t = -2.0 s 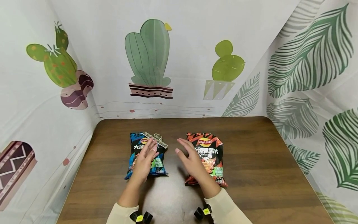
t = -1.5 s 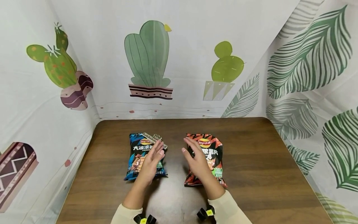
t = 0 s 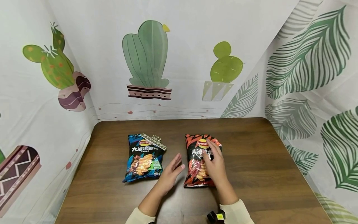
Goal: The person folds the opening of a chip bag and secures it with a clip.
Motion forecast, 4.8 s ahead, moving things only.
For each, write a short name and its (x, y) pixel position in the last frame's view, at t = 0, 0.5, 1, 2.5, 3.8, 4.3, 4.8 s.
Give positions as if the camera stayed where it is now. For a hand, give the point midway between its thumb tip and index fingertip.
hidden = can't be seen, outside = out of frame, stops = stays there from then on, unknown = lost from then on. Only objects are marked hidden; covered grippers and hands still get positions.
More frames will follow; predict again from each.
red and black chip bag: (202, 160) (202, 160) (203, 160) (203, 159) (200, 152) (196, 148) (190, 146)
left hand: (183, 160) (186, 160) (190, 158) (192, 156) (190, 150) (186, 146) (182, 143)
right hand: (207, 146) (216, 146) (219, 148) (219, 153) (216, 147) (211, 145) (204, 141)

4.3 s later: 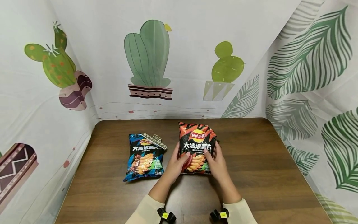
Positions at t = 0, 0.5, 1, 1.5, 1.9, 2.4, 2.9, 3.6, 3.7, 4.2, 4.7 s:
red and black chip bag: (197, 148) (191, 146) (187, 144) (185, 145) (184, 146) (183, 147) stops
left hand: (187, 146) (183, 143) (180, 142) (176, 141) (174, 139) (171, 134) (170, 132) (170, 129) (170, 128) (173, 124) (185, 127)
right hand: (211, 144) (205, 141) (201, 138) (198, 139) (197, 141) (198, 141) (200, 142) stops

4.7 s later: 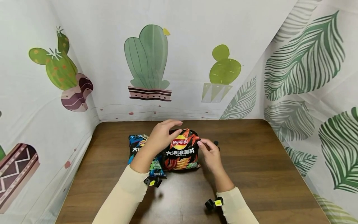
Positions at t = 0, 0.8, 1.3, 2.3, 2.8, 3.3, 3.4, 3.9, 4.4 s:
left hand: (184, 128) (187, 130) (187, 131) (186, 134) stops

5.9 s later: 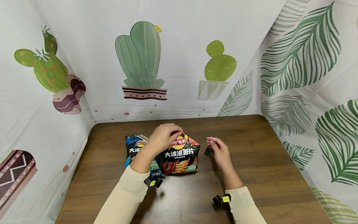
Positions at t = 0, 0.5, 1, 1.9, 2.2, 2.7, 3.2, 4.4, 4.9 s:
black bag clip: (209, 149) (209, 149) (209, 149) (212, 148) (212, 148) (212, 149) (215, 152) (212, 148) (210, 148)
right hand: (211, 140) (216, 140) (219, 142) (218, 146) (218, 148) (219, 149) (219, 148) (217, 143) (214, 143)

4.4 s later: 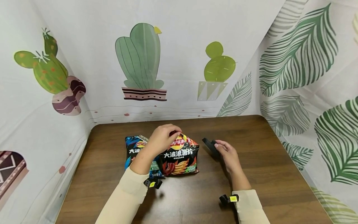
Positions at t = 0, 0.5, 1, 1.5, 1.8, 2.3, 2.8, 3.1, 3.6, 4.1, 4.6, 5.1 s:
black bag clip: (211, 147) (209, 146) (207, 145) (206, 145) (206, 145) (203, 144) (201, 143) (201, 142) (199, 142) stops
right hand: (217, 144) (214, 143) (212, 142) (211, 141) (210, 141) (207, 140) (206, 140) (207, 139) (205, 139) stops

